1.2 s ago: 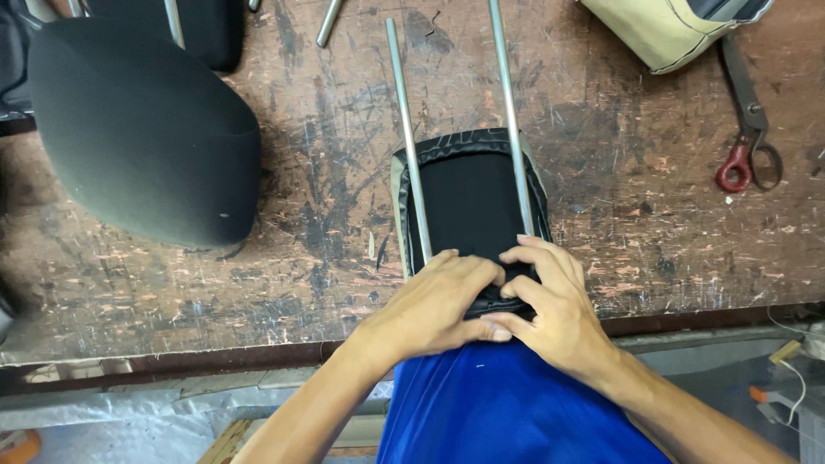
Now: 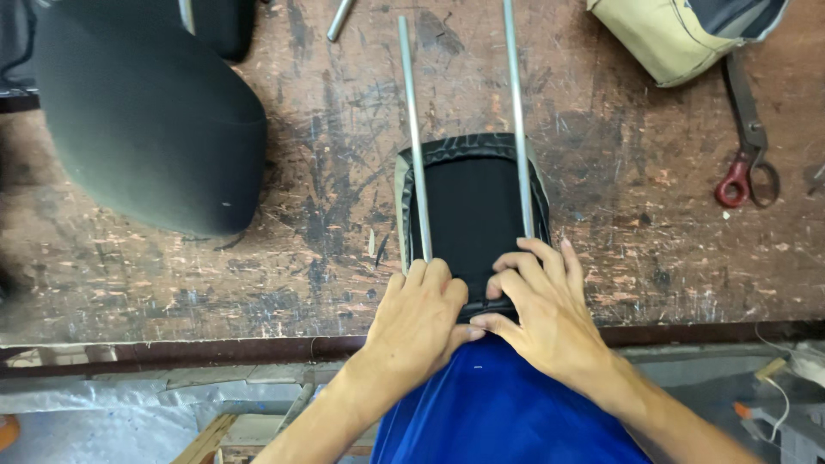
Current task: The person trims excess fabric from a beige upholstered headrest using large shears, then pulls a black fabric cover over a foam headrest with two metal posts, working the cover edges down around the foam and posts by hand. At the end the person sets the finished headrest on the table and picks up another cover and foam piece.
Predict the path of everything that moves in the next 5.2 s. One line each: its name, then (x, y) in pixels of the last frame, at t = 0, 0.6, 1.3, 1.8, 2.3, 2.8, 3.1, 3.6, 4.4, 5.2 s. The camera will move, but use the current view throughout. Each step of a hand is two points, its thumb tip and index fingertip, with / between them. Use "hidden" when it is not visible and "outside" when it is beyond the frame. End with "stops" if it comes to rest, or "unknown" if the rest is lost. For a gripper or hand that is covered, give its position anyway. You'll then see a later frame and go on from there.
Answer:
black leather-covered headrest with two metal posts: (473, 229) (474, 232) (473, 234) (474, 235) (473, 236) (474, 236) (473, 236) (472, 234) (472, 236) (506, 246)
left hand: (482, 334)/(458, 302) (466, 332)/(447, 265) (464, 325)/(459, 292) (461, 326)/(462, 292) (467, 320)/(459, 297) (475, 321)/(459, 303) (477, 309)/(456, 303) (462, 280)/(455, 286) (439, 303)/(421, 277) (452, 238)/(440, 231)
right hand: (480, 324)/(496, 294) (476, 319)/(485, 295) (474, 317)/(472, 294) (475, 325)/(473, 307) (510, 313)/(496, 276) (493, 327)/(484, 291) (511, 322)/(504, 295) (473, 338)/(478, 300) (473, 327)/(493, 289) (587, 271)/(592, 222)

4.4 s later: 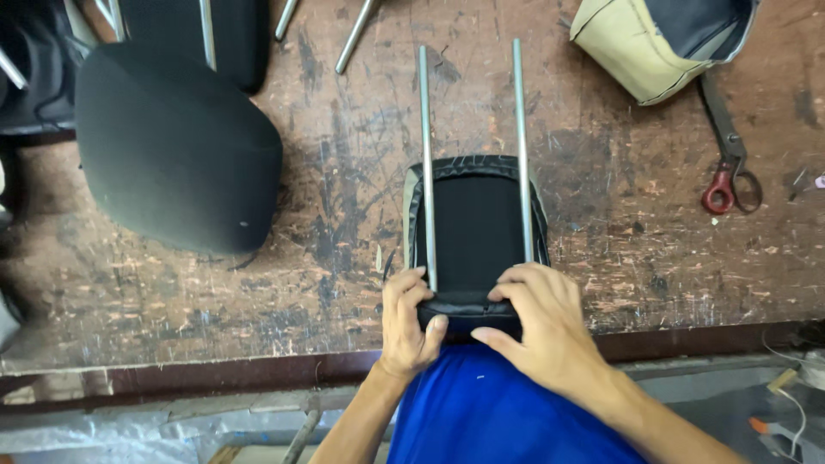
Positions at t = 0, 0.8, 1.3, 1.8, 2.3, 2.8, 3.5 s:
black leather-covered headrest with two metal posts: (476, 249) (509, 255) (559, 270) (428, 229) (477, 190) (521, 163) (516, 71)
beige headrest cover with dark lining: (660, 44) (660, 44) (660, 44) (660, 44) (660, 44) (660, 44) outside
left hand: (447, 314)/(428, 290) (458, 247)/(447, 242) (427, 208)/(476, 150) (240, 147)/(335, 142) (353, 164)/(430, 166) (469, 185)/(458, 151) (471, 87)/(477, 79)
right hand: (480, 336)/(497, 299) (585, 274)/(587, 230) (697, 103)/(604, 154) (549, 52)/(471, 104) (714, 42)/(561, 58) (651, 112)/(588, 104) outside

